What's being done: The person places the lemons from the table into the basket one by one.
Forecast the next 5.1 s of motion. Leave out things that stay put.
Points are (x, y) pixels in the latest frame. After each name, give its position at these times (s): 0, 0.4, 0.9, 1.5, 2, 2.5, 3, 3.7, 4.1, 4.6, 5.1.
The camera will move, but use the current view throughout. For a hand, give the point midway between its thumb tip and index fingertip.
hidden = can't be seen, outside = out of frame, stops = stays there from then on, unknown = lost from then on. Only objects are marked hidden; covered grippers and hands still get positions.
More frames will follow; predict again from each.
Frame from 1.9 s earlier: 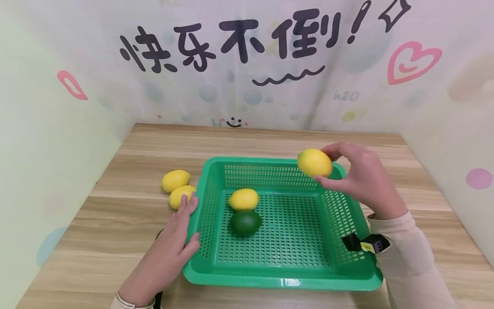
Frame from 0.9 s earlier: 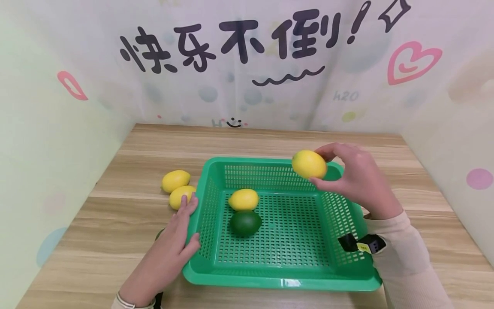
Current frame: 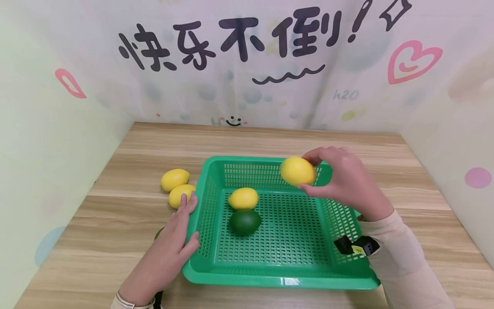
yellow lemon: (297, 172) (291, 177) (288, 179) (281, 185) (276, 193) (272, 199) (270, 202) (266, 208) (263, 212) (260, 219) (258, 225)
right hand: (301, 175) (295, 180) (292, 182) (286, 188) (279, 196) (275, 201) (273, 203) (269, 208) (266, 212) (263, 217) (261, 223)

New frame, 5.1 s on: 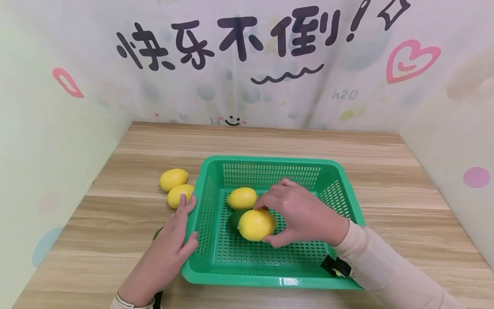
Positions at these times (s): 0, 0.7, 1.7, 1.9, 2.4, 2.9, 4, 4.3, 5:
yellow lemon: (257, 225) (255, 230) (254, 241) (254, 242) (253, 244) (252, 247) (249, 254) stops
right hand: (260, 222) (259, 228) (257, 239) (256, 241) (255, 242) (255, 245) (251, 254) (252, 251) (296, 225)

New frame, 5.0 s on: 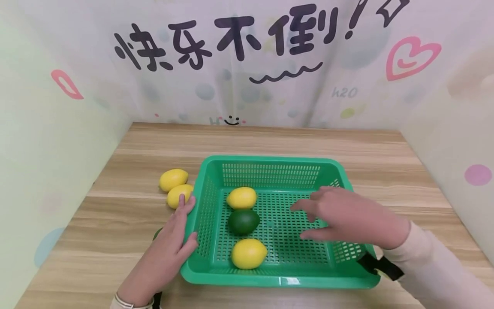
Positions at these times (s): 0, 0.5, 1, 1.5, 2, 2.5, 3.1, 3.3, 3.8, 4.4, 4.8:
dark green lemon: (157, 233) (157, 233) (157, 233) (157, 233) (171, 240) (171, 240) (159, 229) (151, 222) (164, 206) (178, 202) (184, 198)
right hand: (296, 225) (346, 200) (347, 204) (348, 211) stops

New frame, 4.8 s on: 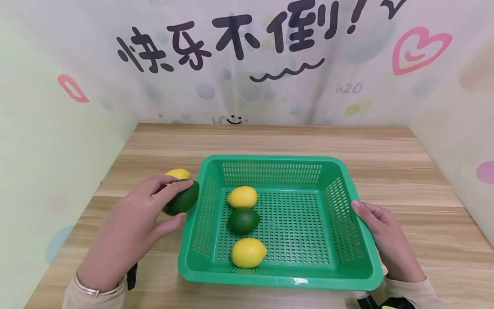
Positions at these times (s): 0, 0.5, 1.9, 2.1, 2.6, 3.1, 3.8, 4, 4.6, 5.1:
dark green lemon: (181, 197) (192, 195) (223, 189) (225, 188) (234, 190) (234, 190) (242, 190) (246, 190) (248, 190) (255, 193)
left hand: (187, 200) (194, 197) (217, 192) (220, 193) (228, 194) (229, 194) (236, 195) (238, 193) (241, 194) (249, 197)

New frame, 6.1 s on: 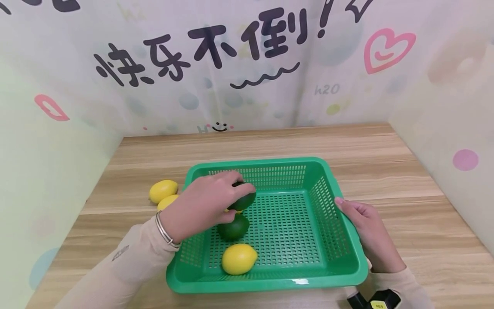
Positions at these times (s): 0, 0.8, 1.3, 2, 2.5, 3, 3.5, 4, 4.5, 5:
dark green lemon: (241, 196) (249, 196) (250, 195) (254, 192) (255, 193) (256, 196) (259, 197) (261, 199) stops
left hand: (245, 205) (251, 204) (252, 203) (256, 199) (258, 200) (259, 202) (262, 203) (264, 204) stops

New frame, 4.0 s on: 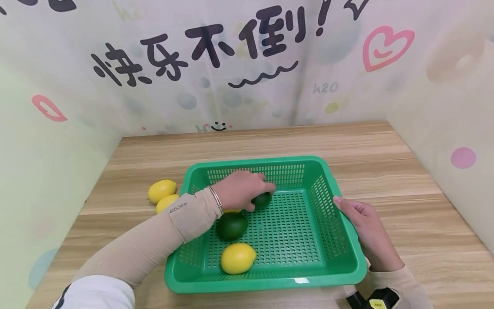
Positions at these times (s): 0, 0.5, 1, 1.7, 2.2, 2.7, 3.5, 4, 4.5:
left hand: (263, 203) (264, 205) (265, 203) (265, 197) (254, 189) (241, 179) (220, 178) (203, 176) (190, 178)

